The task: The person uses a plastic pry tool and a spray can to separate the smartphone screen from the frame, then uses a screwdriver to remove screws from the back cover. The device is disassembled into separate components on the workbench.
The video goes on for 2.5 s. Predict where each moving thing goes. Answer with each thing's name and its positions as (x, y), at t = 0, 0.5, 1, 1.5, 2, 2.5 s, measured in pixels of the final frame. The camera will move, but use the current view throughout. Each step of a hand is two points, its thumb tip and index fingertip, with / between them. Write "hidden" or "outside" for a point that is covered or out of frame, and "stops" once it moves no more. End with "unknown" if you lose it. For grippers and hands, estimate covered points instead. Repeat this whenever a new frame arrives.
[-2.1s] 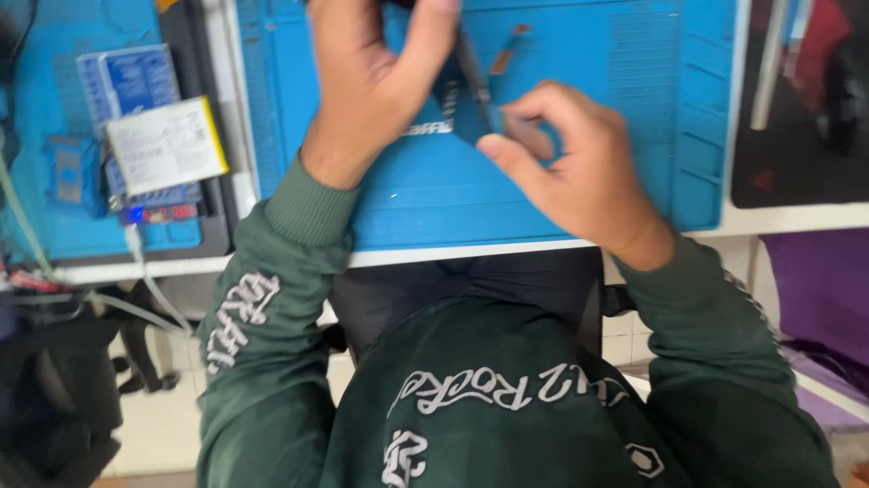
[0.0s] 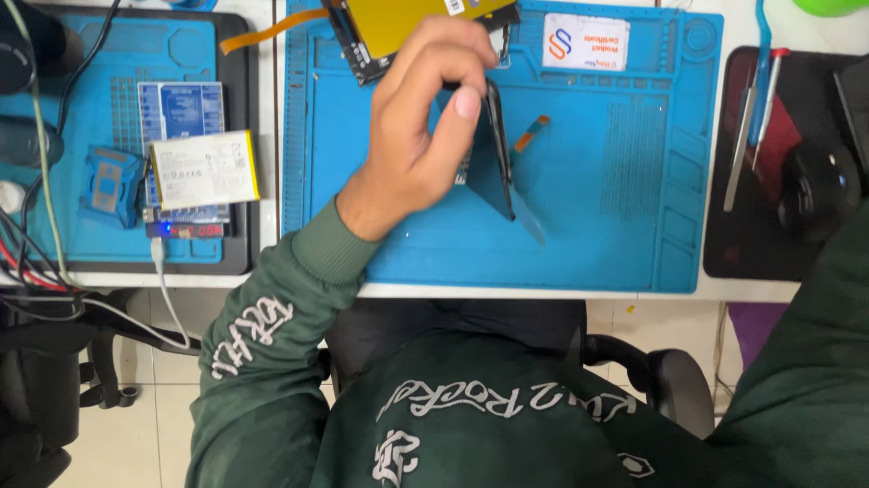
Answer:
black smartphone: (486, 152) (497, 169) (507, 176) (508, 179) stops
thin flat gray pry tool: (528, 217) (533, 230) (539, 231) (541, 230) (542, 228) (541, 222)
green spray can with red straw: hidden (778, 295) (657, 283) (685, 305) (686, 311) (682, 327)
left hand: (475, 91)/(475, 87) (495, 100)/(499, 95) (512, 100)/(515, 98) (520, 99)/(519, 100) (548, 114)/(527, 102) (552, 114)/(529, 110)

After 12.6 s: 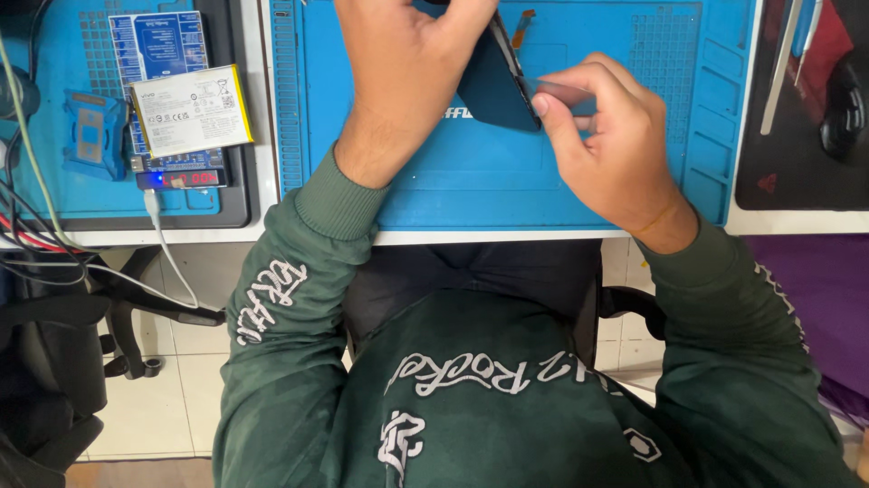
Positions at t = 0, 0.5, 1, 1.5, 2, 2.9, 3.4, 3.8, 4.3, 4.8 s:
black smartphone: hidden hidden hidden (544, 77) (556, 97) (555, 85) (567, 92) (622, 108) (560, 144) (506, 147)
thin flat gray pry tool: (559, 95) (559, 98) (579, 113) (693, 112) (630, 108) (613, 95) (637, 52) (735, 87) (657, 168) (637, 218)
right hand: (542, 98)/(548, 89) (538, 108)/(543, 104) (563, 107)/(583, 98) (667, 113)/(705, 94) (616, 99)/(639, 100) (592, 79)/(613, 83) (606, 54)/(628, 47) (690, 86)/(728, 57) (641, 151)/(650, 89) (632, 189)/(603, 128)

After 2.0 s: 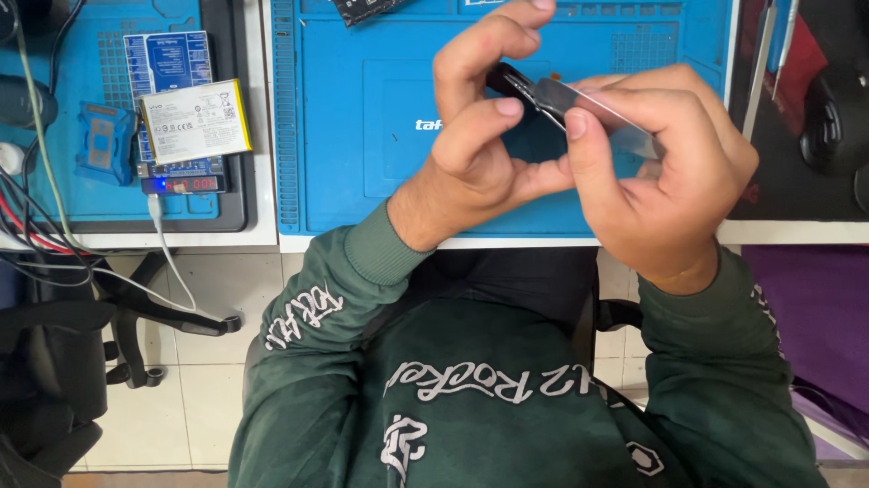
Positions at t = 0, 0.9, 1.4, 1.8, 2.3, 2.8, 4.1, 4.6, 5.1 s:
black smartphone: (527, 106) (528, 96) (541, 103) (596, 118) (541, 154) (491, 157) (438, 151) (426, 150) (404, 235)
thin flat gray pry tool: (597, 117) (580, 105) (603, 65) (696, 97) (636, 177) (618, 225) (529, 225) (534, 209) (524, 279)
left hand: (609, 158)/(512, 113) (612, 130)/(534, 112) (617, 119)/(542, 82) (615, 179)/(588, 54) (554, 210)/(627, 98) (523, 253)/(515, 150) (461, 231)/(489, 137) (465, 228)/(423, 91) (464, 302)/(387, 173)
right hand: (585, 109)/(604, 109) (562, 90)/(579, 94) (575, 68)/(593, 61) (655, 97)/(688, 70) (620, 160)/(627, 102) (612, 196)/(584, 139) unknown

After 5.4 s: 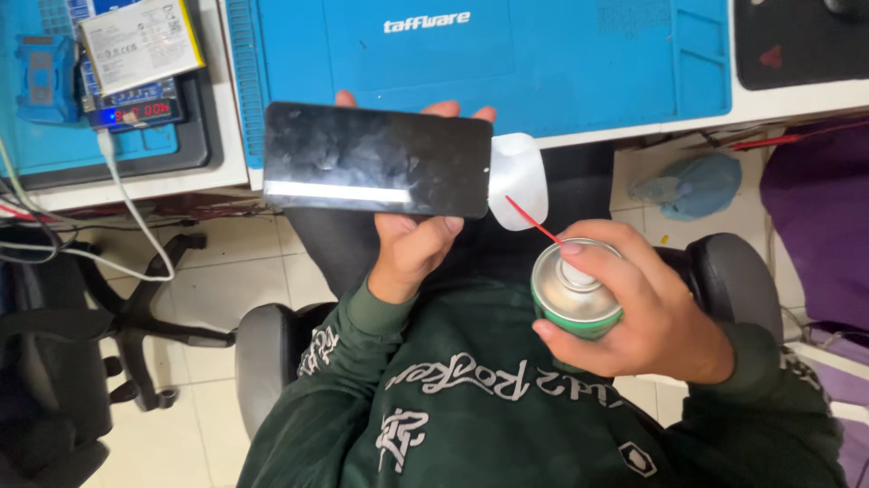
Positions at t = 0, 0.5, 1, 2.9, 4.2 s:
black smartphone: (377, 160) (391, 158) (398, 156) (403, 119) (443, 147)
thin flat gray pry tool: (517, 182) (525, 187) (527, 193) (538, 144) (572, 148)
green spray can with red straw: (578, 298) (592, 274) (591, 277) (805, 11) (805, 11)
left hand: (460, 215)/(351, 101) (468, 215)/(364, 99) (467, 218)/(373, 97) (473, 186)/(395, 50) (516, 199)/(465, 106)
right hand: (543, 319)/(577, 238) (554, 294)/(584, 210) (556, 300)/(580, 215) (759, 66)/(775, 39) (560, 113)/(530, 134)

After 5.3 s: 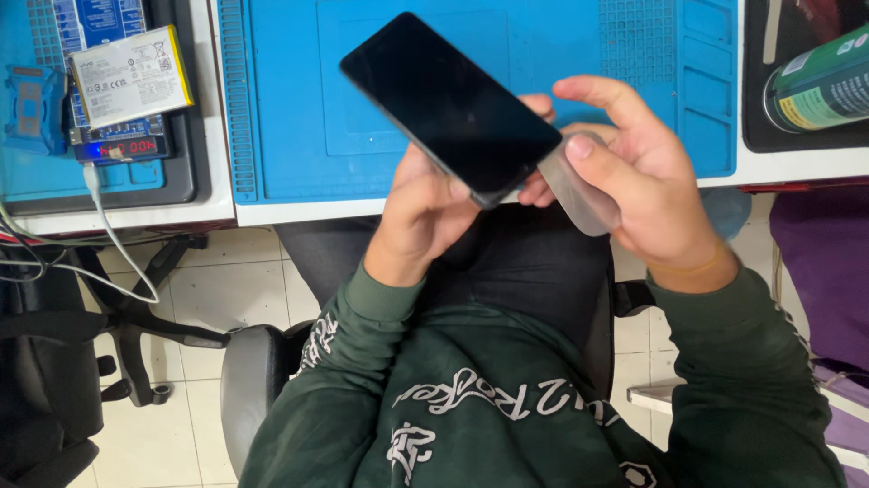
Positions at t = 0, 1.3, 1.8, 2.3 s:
black smartphone: (451, 106) (474, 87) (466, 76) (461, 68)
thin flat gray pry tool: (580, 186) (514, 199) (503, 186) (508, 164)
green spray can with red straw: (828, 84) (828, 84) (828, 84) (746, 245)
left hand: (461, 185)/(479, 76) (478, 168)/(418, 87) (462, 160)/(410, 80) (463, 135)/(409, 60)
right hand: (579, 145)/(558, 95) (532, 177)/(538, 145) (736, 111)/(843, 36) (627, 277)/(758, 198)

